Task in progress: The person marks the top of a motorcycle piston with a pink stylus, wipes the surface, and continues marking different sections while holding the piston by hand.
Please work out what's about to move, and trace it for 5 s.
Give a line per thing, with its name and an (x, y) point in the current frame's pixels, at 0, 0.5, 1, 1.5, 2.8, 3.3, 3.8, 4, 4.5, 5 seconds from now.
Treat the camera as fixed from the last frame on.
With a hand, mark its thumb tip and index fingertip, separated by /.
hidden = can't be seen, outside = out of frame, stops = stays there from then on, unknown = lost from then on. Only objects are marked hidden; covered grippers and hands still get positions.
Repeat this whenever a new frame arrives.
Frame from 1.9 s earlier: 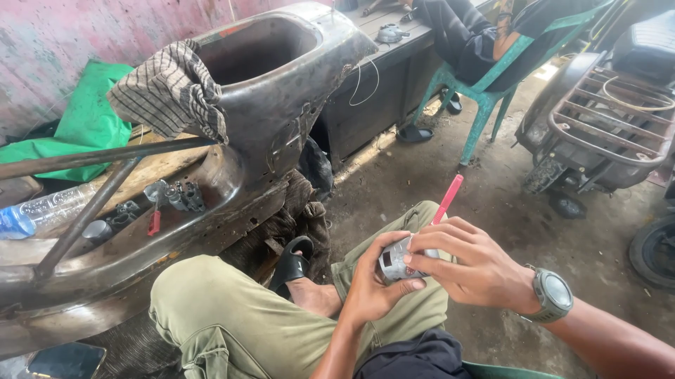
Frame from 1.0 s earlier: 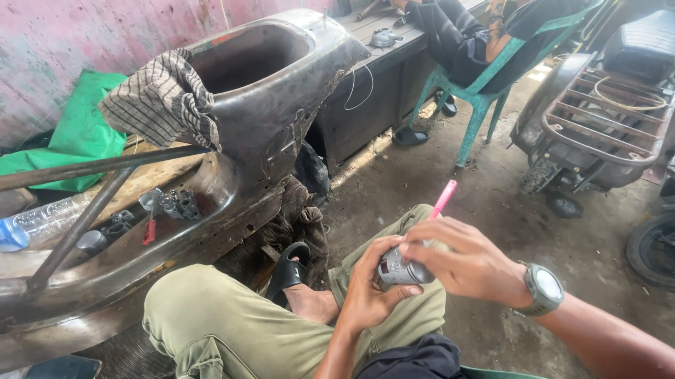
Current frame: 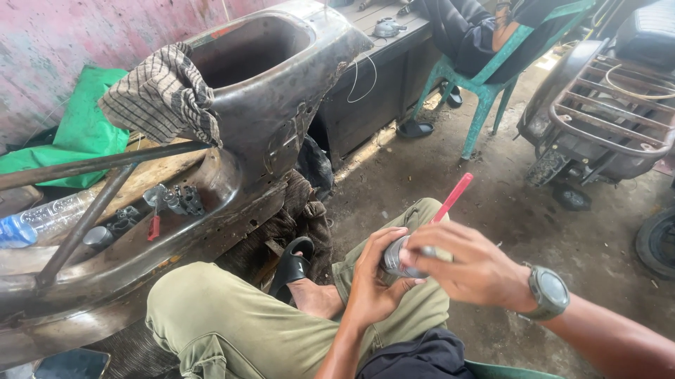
pink stylus: (452, 198) (459, 189) (450, 195) (451, 195) (444, 188) (441, 195) (450, 192) (447, 187) (449, 190) (453, 190)
left hand: (426, 279)/(404, 233) (424, 278)/(405, 232) (423, 278)/(404, 234) (419, 277)/(402, 234) (417, 274)/(392, 229) (418, 270)/(392, 228) (419, 273)/(394, 230) (418, 268)/(396, 226) stops
right hand: (420, 251)/(404, 256) (421, 241)/(406, 237) (417, 254)/(399, 253) (421, 253)/(399, 250) (409, 239)/(403, 246) (408, 258)/(399, 264) (414, 240)/(403, 245) (414, 244)/(404, 250) (413, 249)/(395, 248) (415, 242)/(400, 234)

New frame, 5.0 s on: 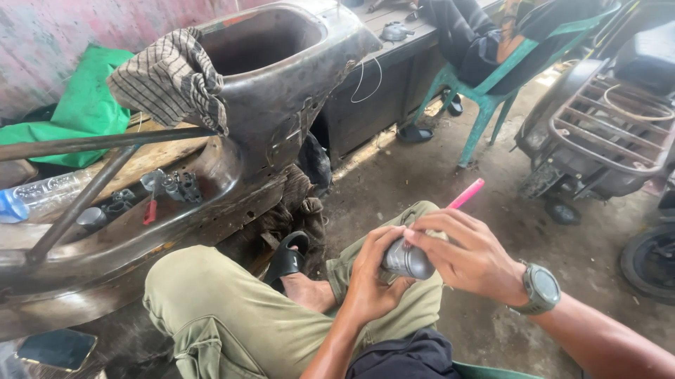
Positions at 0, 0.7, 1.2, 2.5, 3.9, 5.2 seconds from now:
pink stylus: (465, 195) (452, 200) (462, 193) (450, 196) (462, 193) (459, 184)
left hand: (418, 272)/(402, 230) (407, 269)/(404, 231) (412, 269)/(399, 227) (407, 262)/(399, 228) (407, 264)/(400, 228) (402, 264)/(399, 227)
right hand: (423, 244)/(408, 235) (413, 261)/(400, 258) (424, 245)/(405, 245) (416, 260)/(402, 264) (424, 242)/(407, 246) (417, 235)/(401, 232)

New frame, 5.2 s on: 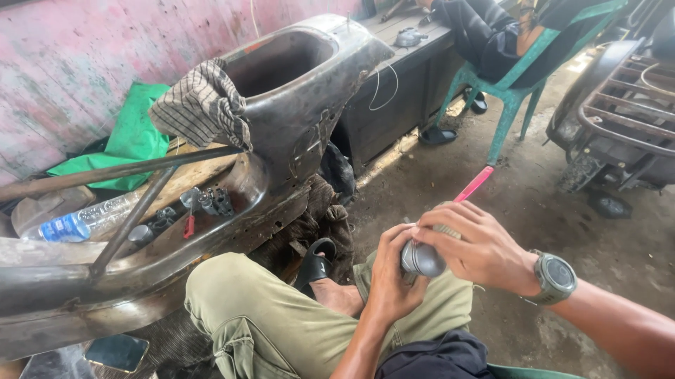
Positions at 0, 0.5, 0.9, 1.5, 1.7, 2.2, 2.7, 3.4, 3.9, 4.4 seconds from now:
silver motorcycle piston: (422, 258) (413, 254) (419, 260) (419, 263) (432, 265) (428, 267) (413, 263) (385, 259) (387, 262) (388, 264)
pink stylus: (474, 184) (463, 197) (478, 193) (479, 198) (491, 194) (480, 197) (462, 201) (447, 204) stops
left hand: (422, 268)/(415, 230) (423, 267)/(411, 229) (424, 274)/(413, 230) (428, 277)/(417, 237) (441, 278)/(425, 241) (441, 289)/(424, 241) (421, 281)/(409, 241) (384, 269)/(374, 227) stops
right hand: (434, 238)/(417, 236) (437, 253)/(411, 260) (442, 245)/(416, 246) (443, 260)/(422, 263) (453, 245)/(433, 245) (455, 247)/(435, 248) (449, 253)/(422, 258) (425, 257)/(406, 262) (423, 249)/(409, 255) (418, 249)/(413, 247)

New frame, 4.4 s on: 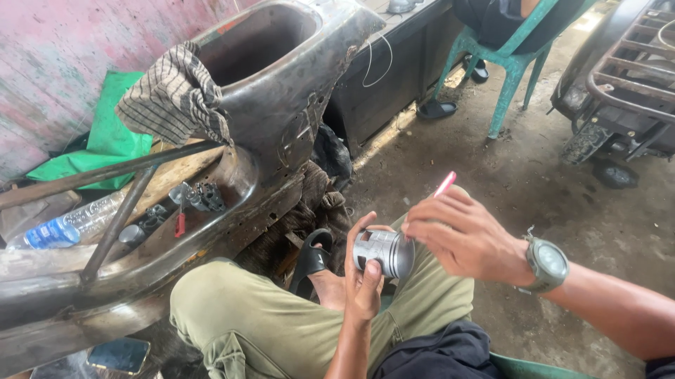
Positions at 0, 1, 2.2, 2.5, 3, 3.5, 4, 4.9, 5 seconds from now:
silver motorcycle piston: (383, 254) (365, 258) (342, 250) (344, 248) (347, 247) (343, 246) (349, 230) (340, 239) (336, 236)
pink stylus: (444, 185) (420, 191) (382, 220) (405, 201) (388, 214) hidden hidden hidden hidden
left hand: (374, 264)/(372, 216) (349, 262)/(354, 217) (322, 252)/(329, 217) (330, 247)/(332, 215) (329, 247)/(336, 214) (325, 249)/(327, 215) (336, 235)/(331, 221) (312, 237)/(326, 219) (305, 235)/(327, 221)
right hand: (414, 236)/(408, 235) (399, 245)/(386, 243) (371, 237)/(364, 234) (371, 242)/(361, 238) (375, 228)/(368, 222) (375, 223)/(366, 213) (372, 178)/(359, 168) (365, 187)/(340, 184) (380, 166)/(348, 148)

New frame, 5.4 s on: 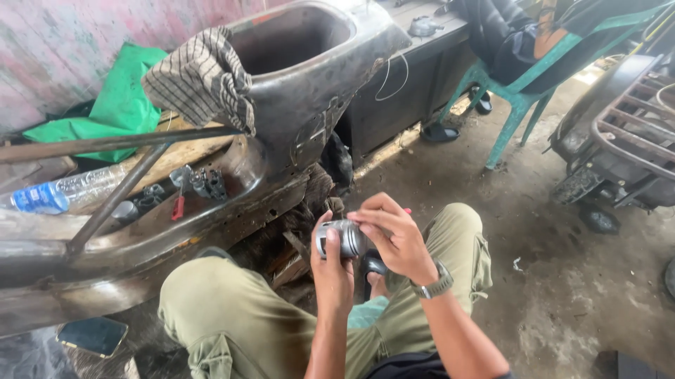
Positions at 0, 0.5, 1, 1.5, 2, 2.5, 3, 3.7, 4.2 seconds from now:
left hand: (329, 230)/(332, 212) (335, 236)/(340, 215) (327, 240)/(337, 214) (327, 242)/(338, 212) (327, 240)/(330, 213) (332, 243)/(331, 215) (344, 246)/(332, 214) (342, 242)/(327, 216) (335, 242)/(327, 215)
right hand: (363, 226)/(349, 215) (373, 226)/(365, 215) (378, 225)/(368, 215) (381, 222)/(369, 214) (381, 227)/(368, 219) (379, 234)/(366, 227) (392, 221)/(378, 214) (376, 237)/(366, 229) (382, 229)/(372, 218)

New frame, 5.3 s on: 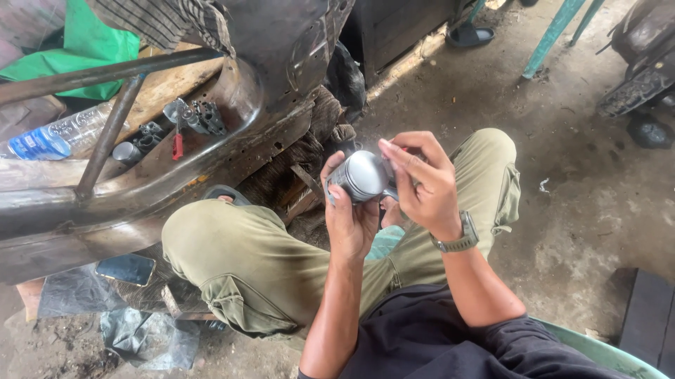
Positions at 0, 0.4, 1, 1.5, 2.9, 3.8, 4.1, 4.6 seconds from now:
pink stylus: (421, 138) (420, 140) (418, 137) (425, 138) (419, 123) (427, 124) (435, 120) (433, 128)
left hand: (331, 191)/(340, 159) (355, 193)/(342, 158) (354, 191)/(340, 155) (358, 190)/(344, 155) (354, 199)/(349, 160) (379, 198)/(342, 158) (383, 200)/(353, 160) (391, 203)/(355, 161)
right hand: (395, 155)/(380, 143) (393, 171)/(377, 163) (393, 179)/(382, 170) (403, 169)/(391, 164) (394, 186)/(382, 182) (400, 185)/(392, 176) stops

